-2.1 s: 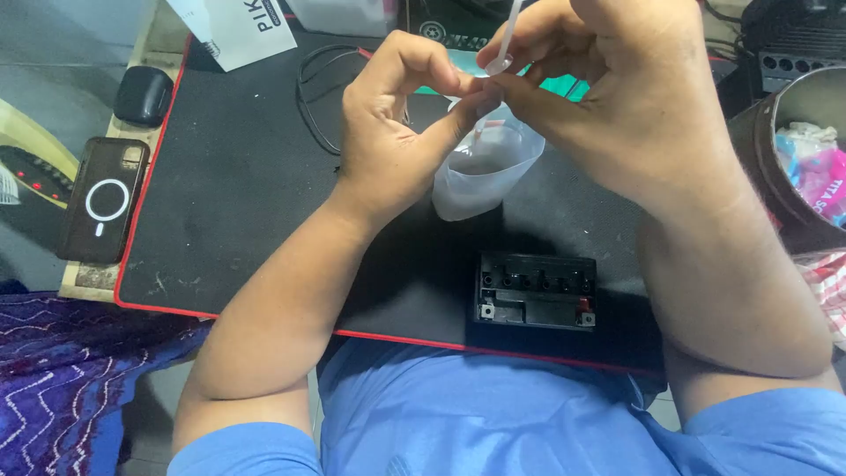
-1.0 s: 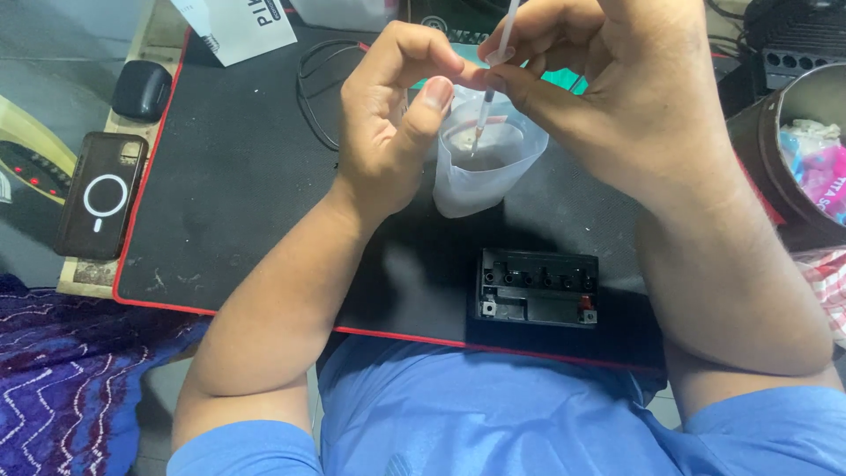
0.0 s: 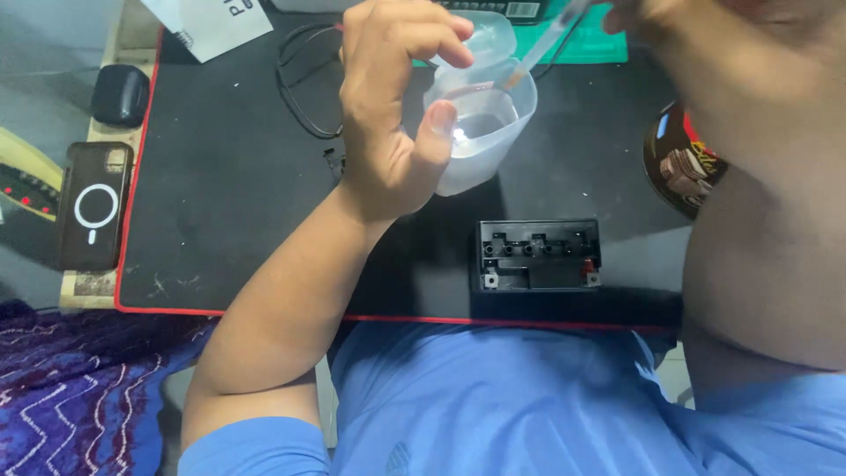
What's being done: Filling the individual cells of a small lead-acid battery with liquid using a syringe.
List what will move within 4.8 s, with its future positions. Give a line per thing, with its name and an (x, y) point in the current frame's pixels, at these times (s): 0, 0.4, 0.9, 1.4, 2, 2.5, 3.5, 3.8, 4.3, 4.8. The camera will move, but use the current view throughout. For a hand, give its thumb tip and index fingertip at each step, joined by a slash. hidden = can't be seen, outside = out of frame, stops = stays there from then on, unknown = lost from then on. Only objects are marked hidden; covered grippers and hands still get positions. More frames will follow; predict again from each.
thin clear plastic syringe: (562, 26) (712, 155) (672, 215) (653, 226) (632, 233) (620, 238) (602, 240) (601, 239) (643, 221) (749, 119)
left hand: (443, 96)/(463, 67) (465, 116)/(488, 91) (518, 174)/(518, 151) (548, 322)/(578, 206) (520, 306)/(542, 244) (520, 304)/(548, 235) (520, 305)/(552, 229) (520, 306)/(549, 235) (526, 322)/(560, 212) (506, 220)/(509, 171)
right hand: outside/(622, 17) (684, 162)/(807, 43) (656, 215)/(783, 171) (645, 232)/(758, 199) (640, 233)/(739, 207) (632, 238)/(710, 224) (627, 230)/(657, 224) (626, 232)/(658, 227) (691, 209)/(741, 199) (826, 131)/(819, 69)

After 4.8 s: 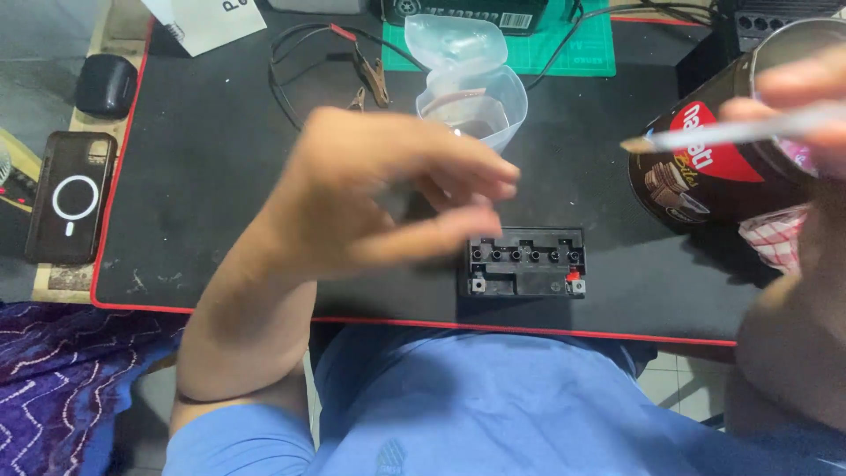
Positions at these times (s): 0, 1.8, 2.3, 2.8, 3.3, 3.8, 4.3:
thin clear plastic syringe: (734, 132) (470, 54) (476, 55) (473, 55) (470, 47) (468, 57) (466, 56)
left hand: (496, 223)/(500, 174) (469, 80)/(465, 63) (470, 84)/(471, 71) (470, 81)/(470, 57) (467, 74)/(452, 58) (406, 99)/(433, 54) (402, 94)/(432, 55)

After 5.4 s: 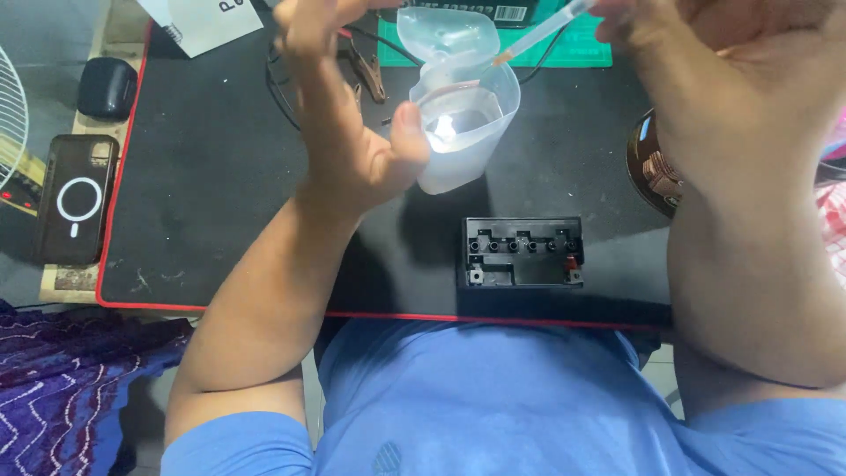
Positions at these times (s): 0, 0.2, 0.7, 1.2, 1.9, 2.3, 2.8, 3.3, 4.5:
thin clear plastic syringe: (562, 19) (677, 55) (678, 217) (683, 217) (654, 227) (633, 229) (624, 226) (599, 221) (615, 223)
left hand: (405, 104)/(365, 5) (384, 114)/outside (421, 97)/(425, 41) (545, 279)/(576, 213) (511, 311)/(553, 193) (503, 314)/(550, 189) (504, 305)/(552, 199) (503, 298)/(556, 233) (502, 299)/(554, 228)
right hand: (634, 2)/(628, 17) (657, 51)/(735, 27) (680, 227)/(715, 215) (671, 215)/(827, 179) (641, 231)/(789, 202) (620, 233)/(749, 207) (598, 238)/(730, 198) (580, 237)/(673, 186) (592, 236)/(719, 190)

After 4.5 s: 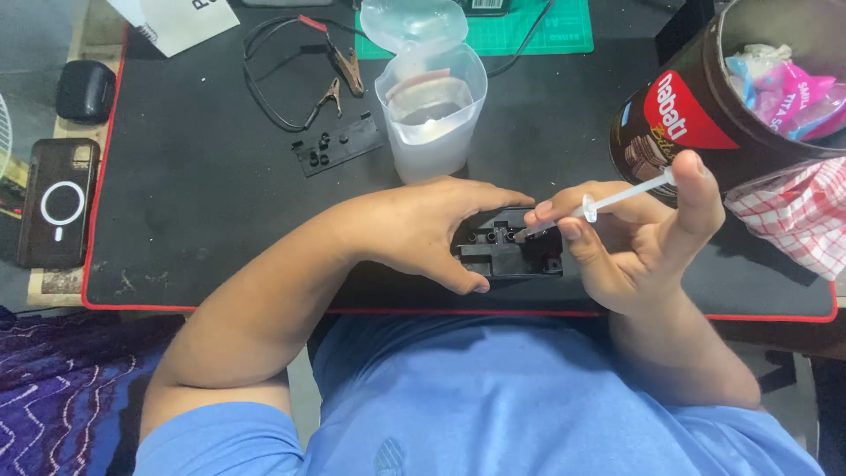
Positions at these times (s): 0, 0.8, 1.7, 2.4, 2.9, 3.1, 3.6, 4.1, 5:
thin clear plastic syringe: (590, 208) (599, 206) (603, 211) (590, 216) (576, 223) (568, 225) (569, 224) (565, 219) (585, 215)
left hand: (482, 289)/(534, 216) (482, 290)/(531, 208) (483, 290)/(536, 209) (482, 290)/(534, 209) (483, 290)/(534, 205) (483, 290)/(534, 205) (483, 291)/(535, 208) (492, 298)/(536, 185) (497, 286)/(538, 183)
right hand: (570, 222)/(686, 169) (577, 214)/(699, 172) (592, 211)/(692, 194) (588, 209)/(670, 199) (587, 218)/(643, 208) (589, 221)/(624, 217) (590, 220)/(633, 206) (583, 215)/(626, 200) (623, 208)/(655, 193)

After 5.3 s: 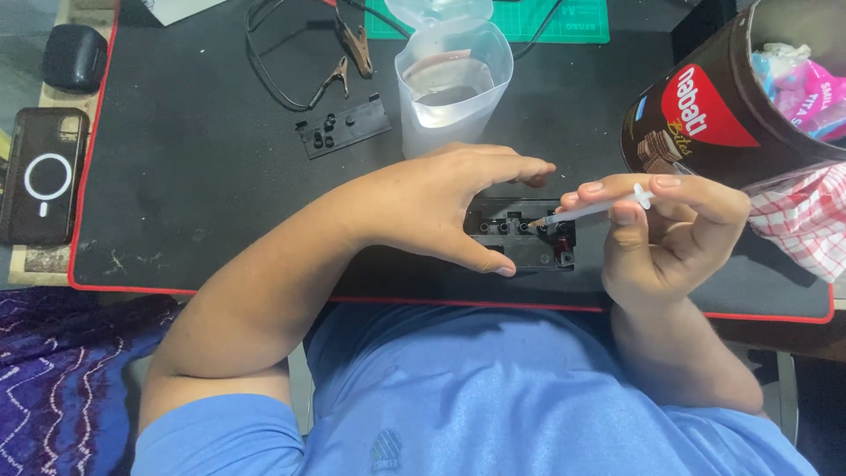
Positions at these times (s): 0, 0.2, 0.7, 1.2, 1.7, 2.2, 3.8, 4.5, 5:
thin clear plastic syringe: (592, 209) (598, 209) (612, 212) (610, 210) (619, 210) (614, 215) outside outside outside
left hand: (511, 274)/(554, 172) (510, 274)/(553, 175) (511, 276)/(551, 176) (511, 272)/(550, 182) (513, 272)/(551, 178) (513, 272)/(551, 182) outside (468, 12)/outside (469, 22)/(455, 5)
right hand: (628, 202)/(662, 192) (633, 206)/(666, 195) (651, 211)/(688, 198) (649, 207)/(681, 196) (660, 206)/(697, 195) (656, 211)/(689, 201) outside outside unknown

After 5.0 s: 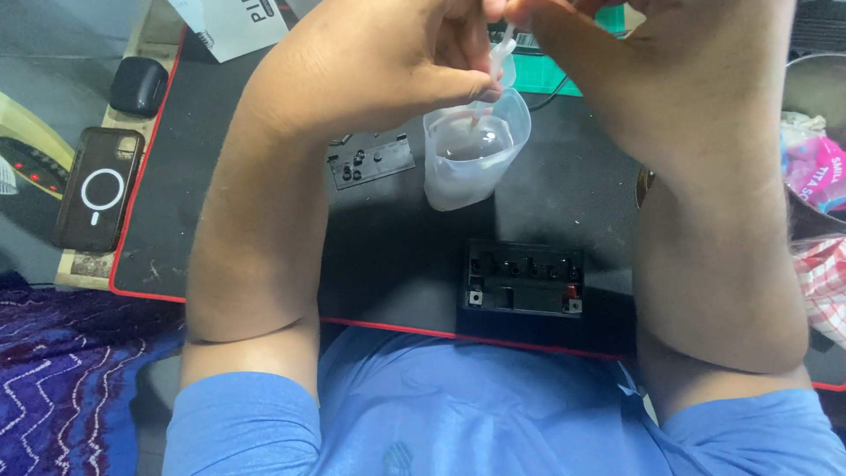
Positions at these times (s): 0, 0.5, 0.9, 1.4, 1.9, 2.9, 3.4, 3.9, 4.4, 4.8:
thin clear plastic syringe: (500, 59) (500, 65) (500, 66) (495, 64) (493, 63) (499, 65) (595, 57) (748, 124) (686, 244) (670, 255)
left hand: (490, 88)/(479, 73) (483, 102)/(477, 90) (474, 102)/(482, 101) (456, 77)/(474, 64) (438, 40)/(462, 47) (411, 38)/(443, 38) (402, 252)/(452, 173) (474, 293)/(452, 253) (508, 324)/(494, 219) (506, 323)/(495, 222)

